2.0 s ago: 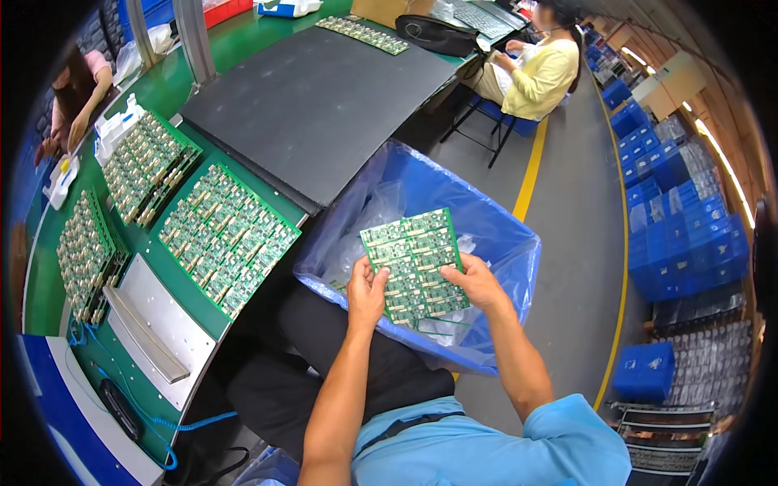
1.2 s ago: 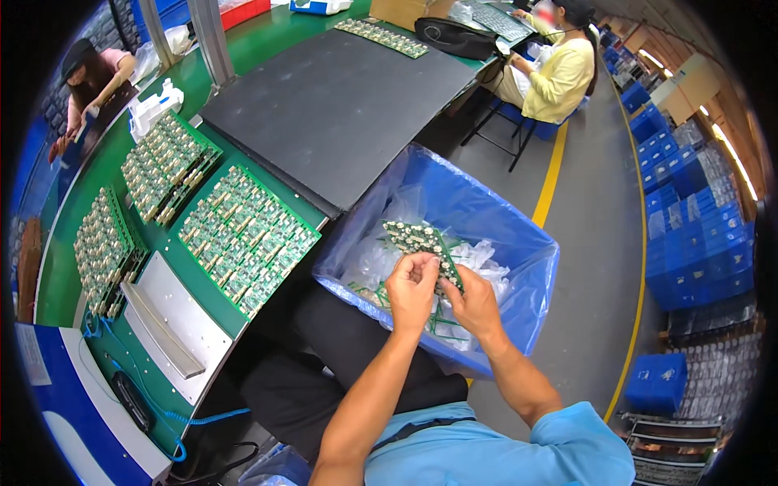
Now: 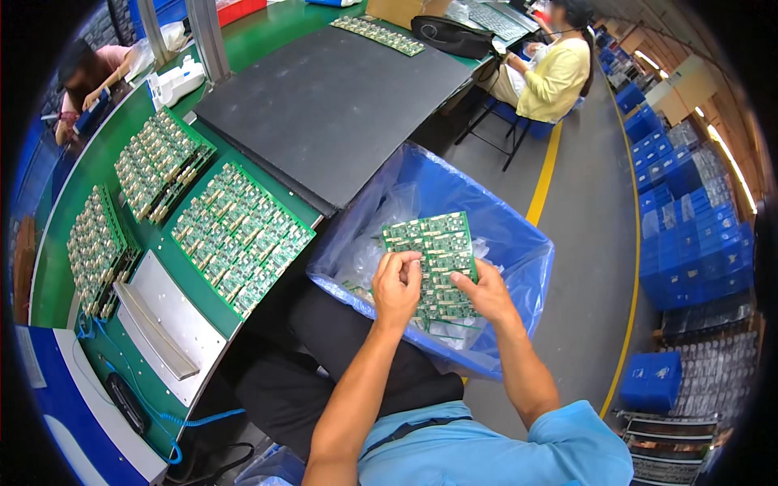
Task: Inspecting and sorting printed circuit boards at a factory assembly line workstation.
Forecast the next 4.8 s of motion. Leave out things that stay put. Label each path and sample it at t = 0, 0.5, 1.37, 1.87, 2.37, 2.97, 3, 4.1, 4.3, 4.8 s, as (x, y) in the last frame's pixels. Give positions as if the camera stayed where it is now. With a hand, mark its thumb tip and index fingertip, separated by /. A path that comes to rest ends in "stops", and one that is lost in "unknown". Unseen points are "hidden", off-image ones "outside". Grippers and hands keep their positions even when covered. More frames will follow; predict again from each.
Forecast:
left hand: (414, 262)/(416, 256) (375, 270)/(370, 260) (384, 271)/(378, 263) (399, 280)/(389, 253) (398, 280)/(387, 253) (397, 280)/(387, 253) (397, 280)/(387, 253) (389, 273)/(391, 256) stops
right hand: (452, 276)/(448, 265) (454, 274)/(448, 263) (455, 272)/(450, 262) (463, 260)/(451, 254) (489, 245)/(448, 251) (488, 246)/(448, 251) unknown

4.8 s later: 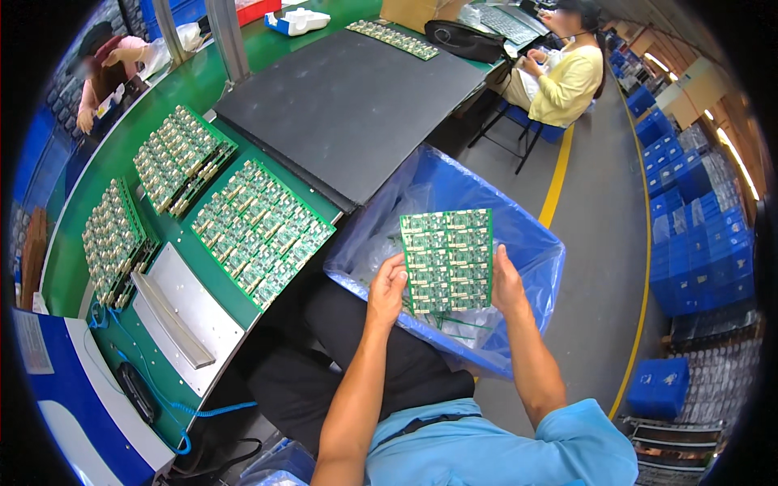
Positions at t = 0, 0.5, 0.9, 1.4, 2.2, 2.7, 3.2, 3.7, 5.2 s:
green circuit board panel: (447, 261) (446, 261) (446, 260) (445, 260) (241, 260) (257, 242) stops
green circuit board panel: (112, 241) (112, 241) (112, 241) (112, 241) (112, 241) (114, 233) (107, 230) (136, 121) (457, 262)
left hand: (405, 272)/(406, 255) (404, 271)/(405, 254) (403, 271)/(405, 254) (403, 271)/(404, 256) (206, 274)/(214, 267) (103, 244)/(93, 256) (92, 249)/(88, 263) (108, 186)/(102, 195) (448, 307)/(449, 297)
right hand: (502, 245)/(467, 248) (500, 246)/(468, 249) (498, 246)/(468, 249) (495, 246)/(467, 252) (441, 251)/(405, 272) (430, 254)/(404, 271) (433, 256)/(412, 266) (470, 213)/(431, 217) (475, 250)/(468, 245)

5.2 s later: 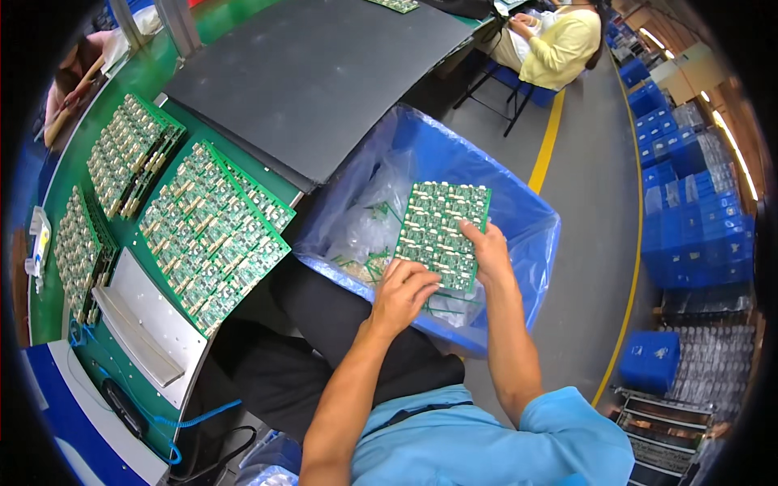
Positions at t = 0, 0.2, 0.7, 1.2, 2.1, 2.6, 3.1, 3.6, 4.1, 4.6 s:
green circuit board panel: (441, 236) (435, 240) (432, 246) (445, 233) (433, 233) (429, 244) (425, 251) (420, 250) (440, 241) (436, 251)
left hand: (433, 287)/(434, 277) (439, 295)/(441, 285) (445, 299)/(444, 295) (442, 297)/(435, 288) (440, 292)/(440, 283) (435, 290)/(433, 283) (439, 291)/(439, 285) (422, 275)/(420, 271) (440, 291)/(440, 283) (442, 296)/(443, 292)
right hand: (461, 222)/(454, 217) (456, 225)/(448, 222) (449, 234)/(441, 233) (465, 229)/(460, 223) (455, 229)/(448, 223) (448, 233)/(439, 230) (442, 238)/(434, 235) (435, 243)/(429, 237) (458, 231)/(449, 227) (453, 239)/(445, 235)

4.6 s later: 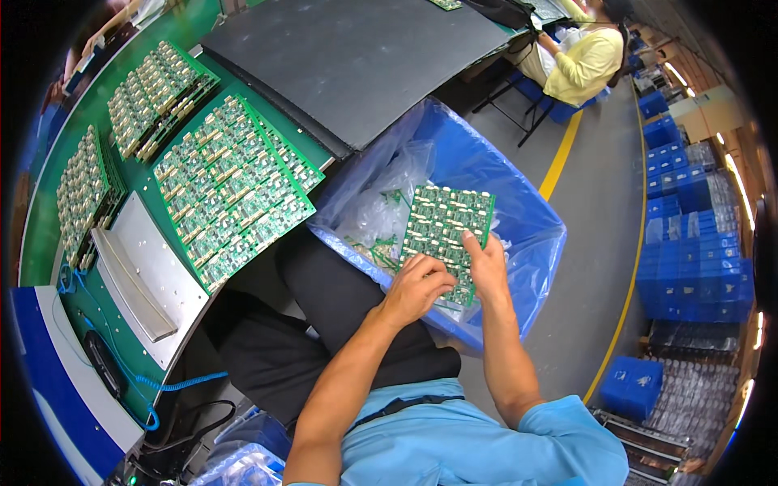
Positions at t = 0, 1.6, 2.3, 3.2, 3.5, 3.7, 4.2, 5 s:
green circuit board panel: (446, 243) (448, 210) (451, 241) (449, 237) (435, 232) (444, 220) (457, 224) (468, 233)
left hand: (447, 288)/(449, 283) (449, 250)/(450, 247) (439, 276)/(444, 270) (429, 279)/(434, 271) (423, 279)/(423, 274) (419, 269)/(421, 264) (422, 260)/(421, 245) (443, 281)/(448, 273)

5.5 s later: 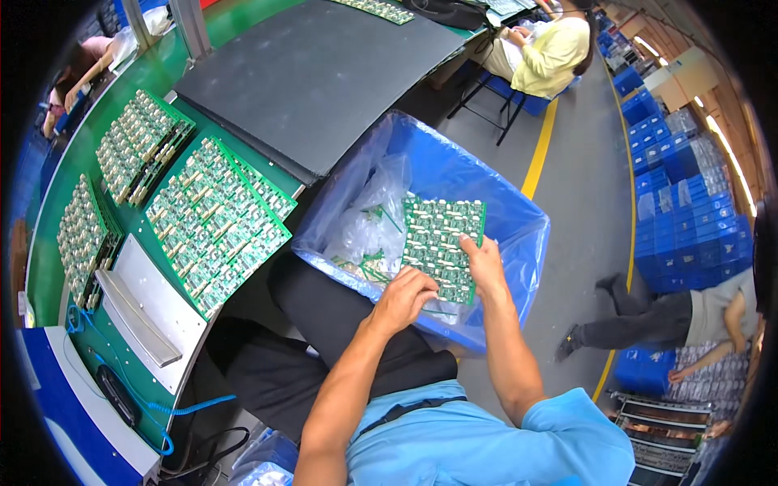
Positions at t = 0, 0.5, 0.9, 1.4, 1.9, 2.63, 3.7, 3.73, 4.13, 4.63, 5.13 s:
green circuit board panel: (441, 249) (442, 248) (437, 248) (444, 244) (455, 235) (441, 247) (437, 249) (437, 249) (443, 250) (454, 244) (450, 246)
left hand: (433, 297)/(434, 291) (432, 297)/(431, 290) (434, 300)/(436, 294) (409, 273)/(411, 267) (413, 275)/(413, 269) (430, 293)/(431, 287) (421, 287)/(421, 282) (421, 286)/(420, 282) (410, 277)/(408, 273) (418, 281)/(419, 275) (427, 292)/(425, 284)
right hand: (461, 235)/(453, 234) (461, 233)/(453, 232) (455, 235)/(446, 234) (463, 230)/(455, 228) (475, 225)/(468, 221) (457, 237)/(450, 232) (455, 241)/(448, 234) (454, 241)/(448, 234) (460, 240)/(452, 233) (473, 232)/(464, 229) (470, 235)/(461, 230)

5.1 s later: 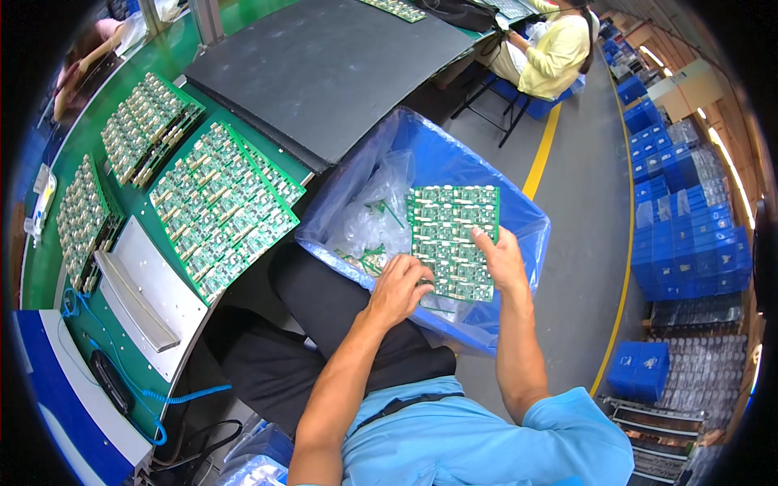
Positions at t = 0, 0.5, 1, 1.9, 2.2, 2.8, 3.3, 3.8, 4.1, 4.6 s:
green circuit board panel: (453, 242) (450, 245) (458, 241) (464, 213) (458, 206) (447, 202) (427, 190) (429, 193) (456, 223) (445, 229)
left hand: (428, 287)/(427, 278) (429, 291)/(426, 284) (429, 290)/(426, 282) (444, 254)/(434, 256) (433, 242)/(424, 241) (432, 240)/(430, 235) (423, 240)/(420, 237) (398, 258)/(395, 251) (404, 263)/(403, 258) (410, 276)/(411, 266)
right hand: (473, 232)/(465, 226) (470, 236)/(462, 231) (480, 229)/(472, 225) (493, 210)/(493, 204) (463, 208)/(471, 205) (462, 214)/(465, 209) (448, 213)/(445, 206) (462, 195)/(458, 199) (479, 216)/(471, 211) (469, 214)/(461, 213)

